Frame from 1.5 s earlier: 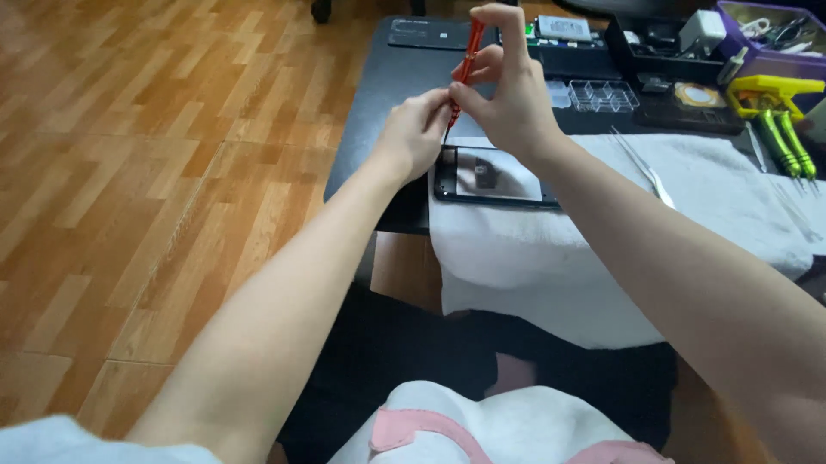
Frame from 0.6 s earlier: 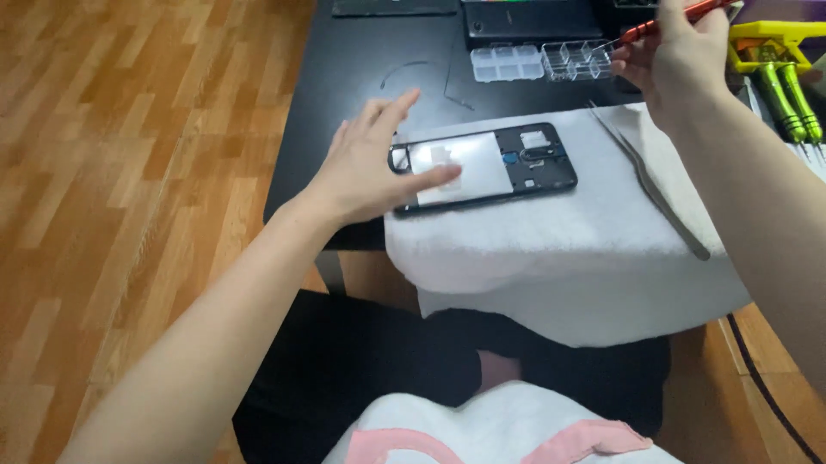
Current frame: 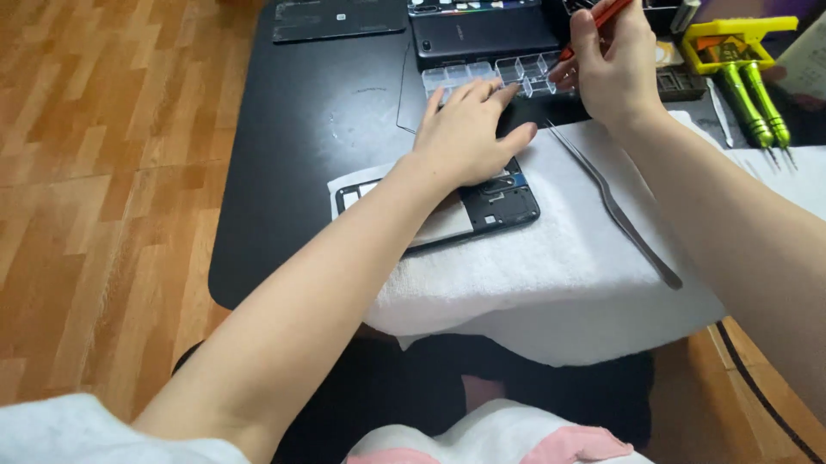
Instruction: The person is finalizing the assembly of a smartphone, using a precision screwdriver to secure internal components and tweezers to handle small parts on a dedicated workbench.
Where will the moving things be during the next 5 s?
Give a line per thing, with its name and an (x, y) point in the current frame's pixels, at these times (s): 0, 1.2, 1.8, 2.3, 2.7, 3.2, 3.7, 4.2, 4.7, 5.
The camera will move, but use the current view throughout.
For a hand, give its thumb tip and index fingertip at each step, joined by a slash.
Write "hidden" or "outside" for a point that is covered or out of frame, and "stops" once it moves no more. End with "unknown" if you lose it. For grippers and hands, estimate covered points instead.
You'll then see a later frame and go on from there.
red precision screwdriver: (591, 26) (560, 30) (566, 28) (541, 74) (551, 97) (551, 99) (551, 103) (514, 104) (508, 76) (503, 74)
left hand: (533, 125)/(514, 85) (525, 119)/(506, 83) (524, 120)/(507, 84) (392, 126)/(434, 101) (458, 196)/(442, 152) (470, 214)/(446, 163) (471, 217)/(447, 165) (470, 218)/(444, 165) (504, 158)/(487, 144) (510, 137)/(487, 127)
right hand: (577, 12)/(587, 24) (535, 31)/(550, 31) (544, 26)/(555, 26) (522, 68)/(532, 73) (519, 100)/(534, 101) (516, 103)/(532, 104) (514, 108)/(531, 108) (493, 110)/(508, 107) (471, 115)/(497, 109) (469, 118)/(486, 108)

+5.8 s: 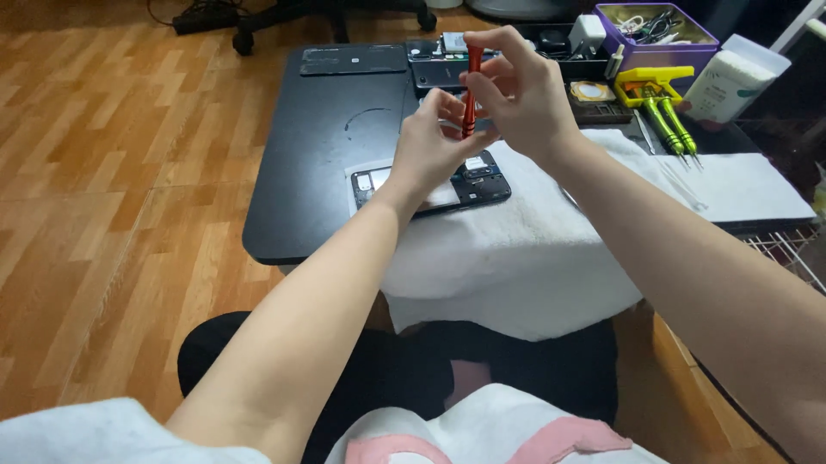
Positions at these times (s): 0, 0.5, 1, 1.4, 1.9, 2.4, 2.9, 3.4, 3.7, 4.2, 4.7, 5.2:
left hand: (500, 131)/(468, 117) (473, 114)/(479, 108) (479, 106)/(482, 108) (493, 117)/(471, 103) (482, 109)/(477, 104) (488, 112)/(491, 94) (477, 99)/(477, 111) (484, 120)/(474, 106) (482, 118)/(479, 109) (491, 119)/(474, 122) (492, 118)/(471, 116) (502, 132)/(476, 115)
right hand: (470, 77)/(468, 44) (447, 53)/(442, 46) (473, 47)/(466, 36) (471, 46)/(465, 40) (464, 48)/(456, 42) (464, 49)/(457, 39) (460, 49)/(455, 39) (460, 51)/(455, 39) (462, 50)/(456, 40) (469, 51)/(465, 38) (463, 51)/(458, 40) (466, 49)/(457, 39)

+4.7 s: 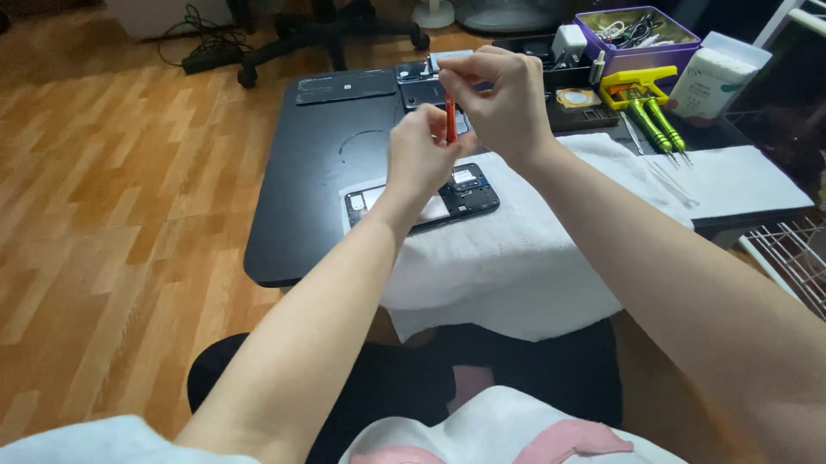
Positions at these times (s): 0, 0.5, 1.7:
left hand: (477, 133)/(458, 132) (488, 146)/(462, 131) (477, 142)/(466, 134)

